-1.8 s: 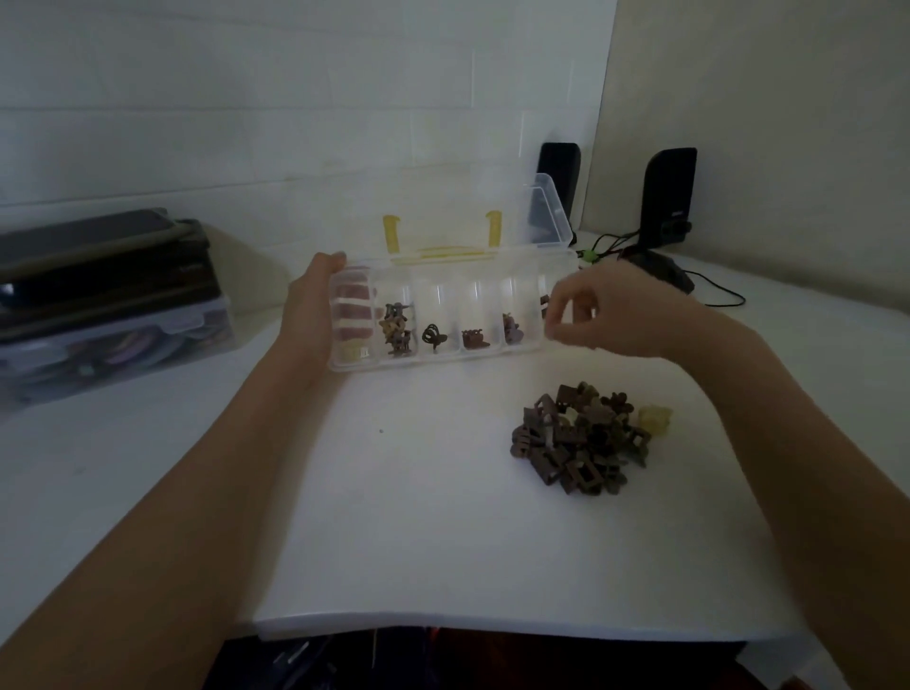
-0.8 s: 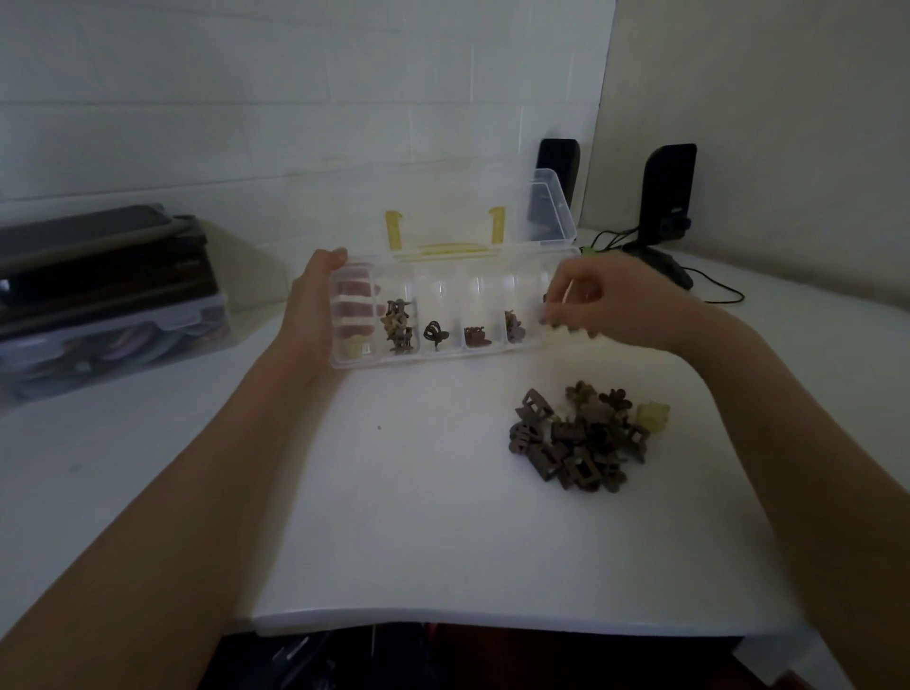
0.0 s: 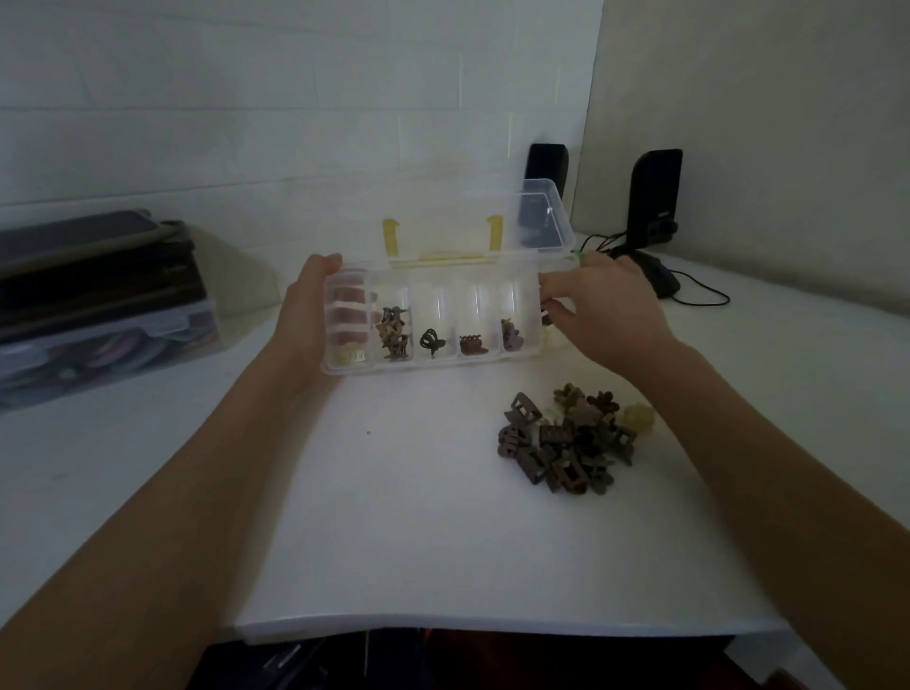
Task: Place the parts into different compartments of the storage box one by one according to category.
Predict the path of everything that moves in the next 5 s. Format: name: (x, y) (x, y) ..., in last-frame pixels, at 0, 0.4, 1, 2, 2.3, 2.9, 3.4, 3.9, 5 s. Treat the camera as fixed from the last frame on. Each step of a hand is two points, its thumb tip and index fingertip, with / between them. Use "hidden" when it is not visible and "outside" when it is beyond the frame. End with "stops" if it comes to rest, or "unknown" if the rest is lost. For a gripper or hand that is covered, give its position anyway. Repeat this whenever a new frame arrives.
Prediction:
clear plastic compartment box: (452, 310) (454, 309) (453, 311) (458, 312) (459, 312) (458, 310) (460, 309) (461, 309) (478, 313)
gray-brown rectangular hair clip: (522, 411) (522, 411) (519, 411) (550, 282) (550, 283) (551, 291) (547, 289) (547, 289) hidden
cream semicircular hair clip: hidden hidden hidden (540, 418) (540, 418) (540, 418) (540, 418) (531, 413) (506, 295)
left hand: (340, 256)/(371, 275) (340, 254)/(370, 274) (339, 256)/(369, 275) (345, 259)/(376, 275) (343, 257)/(374, 275) (344, 257)/(373, 277) (345, 256)/(372, 275) (346, 256)/(373, 276) (363, 259)/(389, 276)
right hand: (545, 286)/(525, 286) (513, 331)/(500, 336) (529, 404)/(517, 400) (558, 269)/(555, 264) (560, 272)/(558, 271) (563, 276)/(542, 266) (528, 380)/(524, 387) (524, 405)/(532, 406) (506, 293)/(510, 294)

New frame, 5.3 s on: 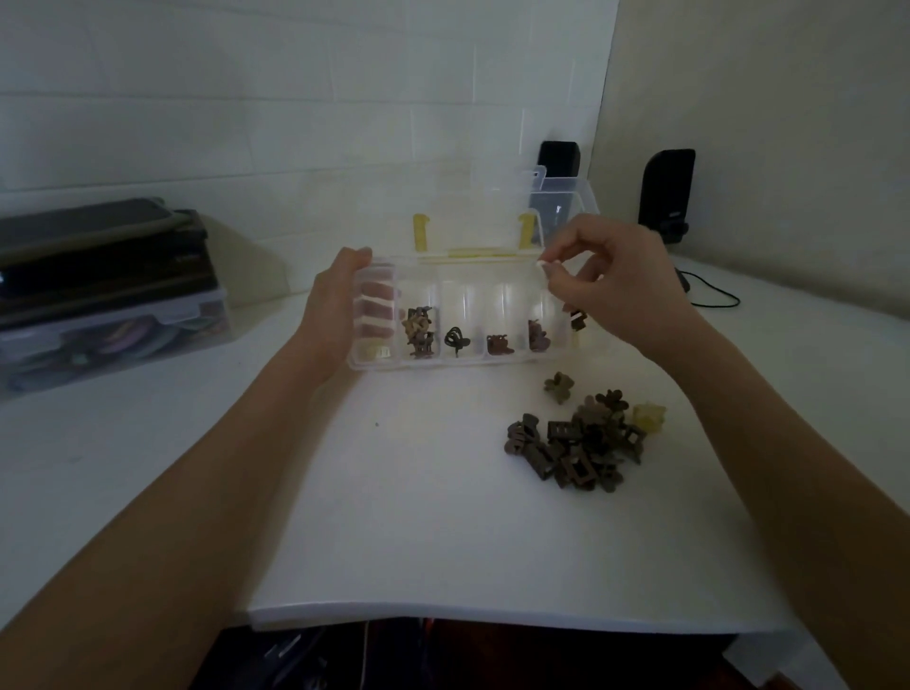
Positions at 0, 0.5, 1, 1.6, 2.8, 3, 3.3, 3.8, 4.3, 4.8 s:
clear plastic compartment box: (478, 309) (462, 308) (508, 311) (541, 320) (496, 308) (496, 309) (495, 309) (494, 310) (536, 320) (533, 323)
cream semicircular hair clip: (543, 266) (533, 274) (453, 310) (430, 358) stops
dark brown flower hair clip: (611, 401) (611, 401) hidden hidden (604, 394) (571, 327) (554, 279) (551, 277) (459, 319) (462, 310)
left hand: (367, 250)/(395, 268) (349, 249)/(383, 268) (402, 253)/(416, 273) (432, 260)/(448, 276) (385, 252)/(405, 270) (386, 252)/(403, 271) (384, 249)/(405, 273) (384, 252)/(405, 272) (421, 257)/(434, 279) (419, 264)/(428, 284)
right hand: (545, 264)/(545, 261) (535, 274)/(537, 267) (458, 309)/(474, 300) (443, 312)/(434, 313) (592, 383)/(600, 391) (571, 313)/(568, 319) (559, 283)/(550, 267) (555, 271)/(545, 269) (463, 310)/(466, 318) (562, 284)/(547, 286)

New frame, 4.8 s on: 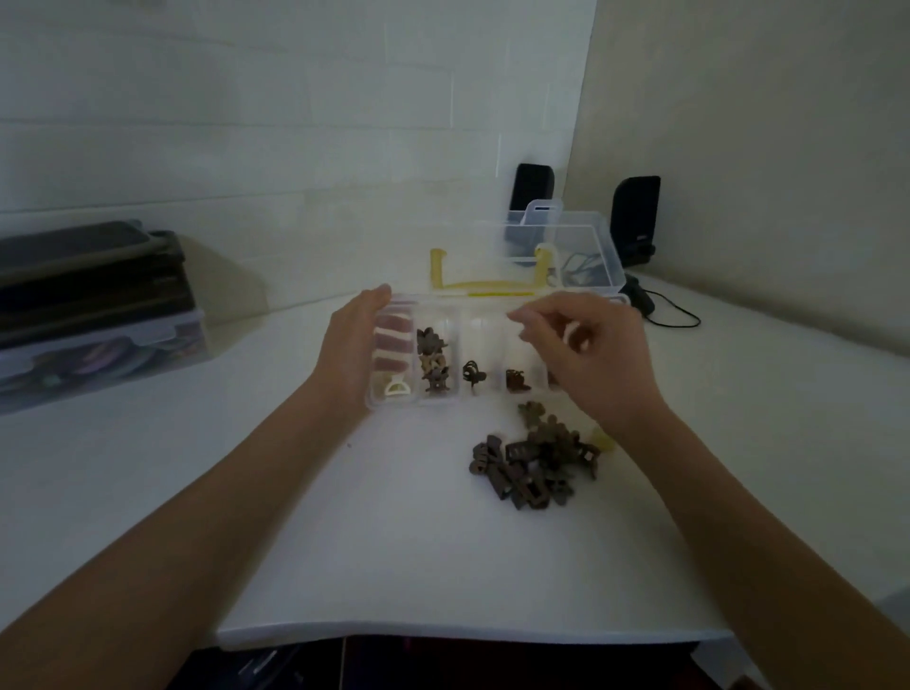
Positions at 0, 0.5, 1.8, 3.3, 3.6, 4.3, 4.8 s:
pale yellow flower hair clip: (603, 441) (604, 440) (437, 346) (429, 374) stops
dark gray rounded hair clip: (493, 444) (493, 444) (493, 444) (484, 444) (476, 413) (378, 346) (377, 364)
left hand: (391, 290)/(399, 310) (413, 290)/(396, 317) (396, 281)/(412, 308) (399, 279)/(414, 305) (394, 276)/(413, 304) (403, 275)/(424, 310) (400, 278)/(417, 307)
right hand: (523, 314)/(508, 316) (615, 446)/(584, 418) (443, 344)/(438, 330) (478, 444)/(472, 441) (476, 416)/(469, 406) (390, 362)/(398, 345) (464, 404)/(454, 404)

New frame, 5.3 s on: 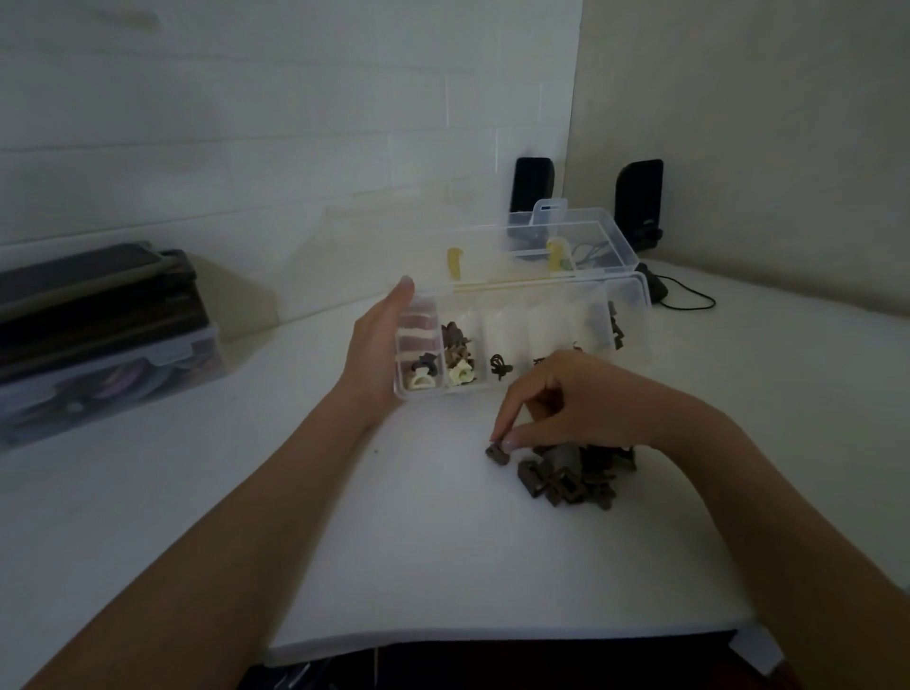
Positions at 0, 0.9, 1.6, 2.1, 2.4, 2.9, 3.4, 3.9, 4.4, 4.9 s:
clear plastic compartment box: (520, 334) (507, 337) (480, 334) stops
brown star hair clip: (498, 452) (566, 309) (597, 305) (579, 305) (557, 329) (545, 348) stops
olive flower hair clip: hidden (550, 401) (550, 401) (550, 401) (550, 401) (550, 401) (550, 401) (546, 395) (547, 330) (553, 320)
left hand: (409, 280)/(429, 304) (399, 278)/(423, 301) (382, 275)/(416, 293) (370, 278)/(404, 295) (370, 279)/(404, 297) (376, 280)/(409, 296) (373, 278)/(402, 299) stops
right hand: (497, 441)/(490, 438) (569, 316)/(574, 300) (589, 317)/(589, 295) (577, 314)/(576, 298) (558, 334)/(552, 305) (545, 351)/(552, 345) (534, 369)/(537, 368) (525, 389)/(538, 390) (539, 338)/(550, 328) (548, 332)/(544, 306)

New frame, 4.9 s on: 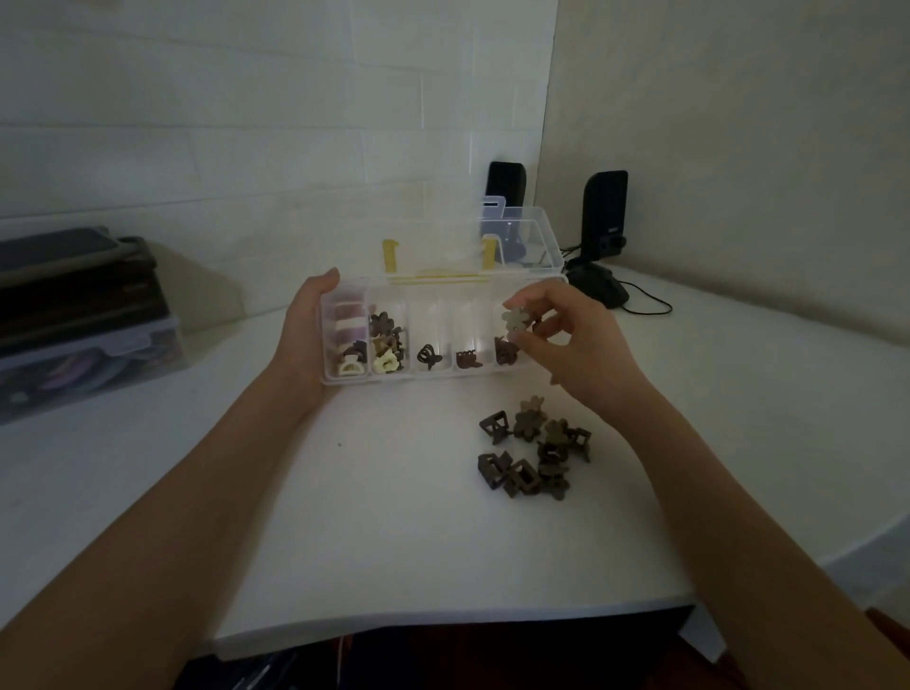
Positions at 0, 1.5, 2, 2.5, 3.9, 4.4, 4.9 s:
clear plastic compartment box: (446, 329) (467, 329) (467, 326) (466, 327) (456, 326) stops
olive flower hair clip: (516, 319) (396, 316) stops
dark open rectangular hair clip: (495, 425) (495, 425) (495, 425) (492, 425) (539, 305) (543, 306) (549, 307)
left hand: (338, 271)/(369, 293) (362, 276)/(397, 297) (356, 267)/(379, 292) (355, 270)/(379, 294) (339, 268)/(370, 295) stops
right hand: (511, 331)/(508, 305) (432, 336)/(418, 318) (415, 305)/(397, 294) (485, 430)/(493, 411) (535, 305)/(527, 298) (502, 360)/(497, 366) (517, 407)/(511, 397)

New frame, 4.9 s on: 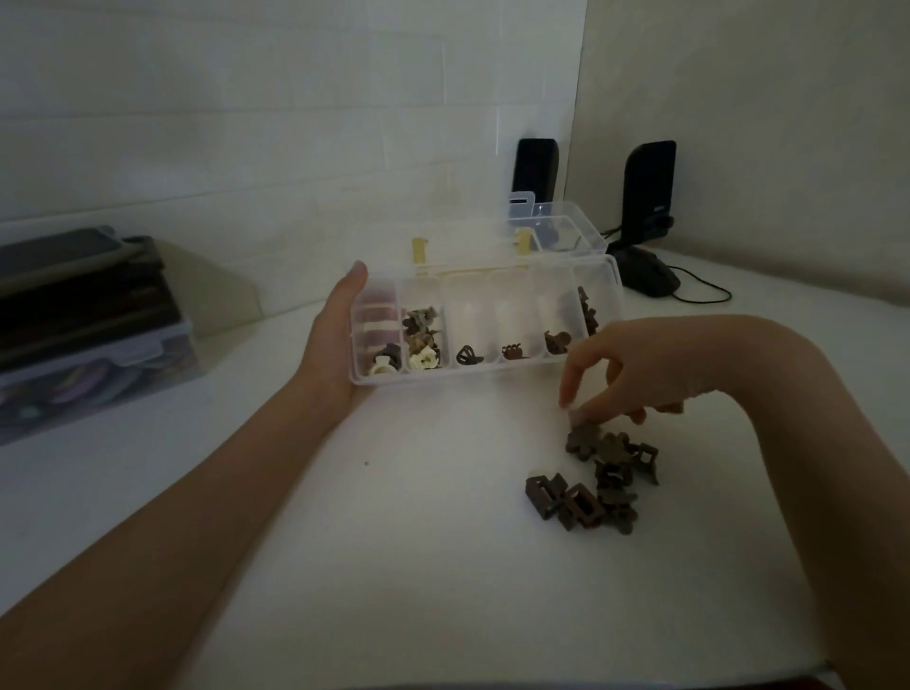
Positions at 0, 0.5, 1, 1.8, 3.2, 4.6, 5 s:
clear plastic compartment box: (489, 322) (493, 321) (519, 328) (507, 325) (521, 328) (515, 329) (507, 328)
tan flower hair clip: (577, 418) (557, 406) (455, 334) (444, 346) stops
gray-brown flower hair clip: (582, 441) (582, 441) (580, 443) (577, 445) (447, 316) (439, 321) (439, 321)
dark brown rectangular hair clip: (540, 497) (540, 497) (540, 497) (540, 497) (540, 497) (531, 489) (472, 430)
left hand: (362, 262)/(398, 292) (367, 263)/(401, 292) (398, 269)/(422, 294) (381, 268)/(412, 297) (395, 271)/(421, 294) (389, 271)/(418, 299) (383, 270)/(415, 298)
right hand: (566, 418)/(558, 406) (538, 413)/(542, 400) (457, 332)/(453, 328) (594, 454)/(582, 440) (456, 316)/(447, 319) (512, 492)/(508, 475) (466, 442)/(451, 432)

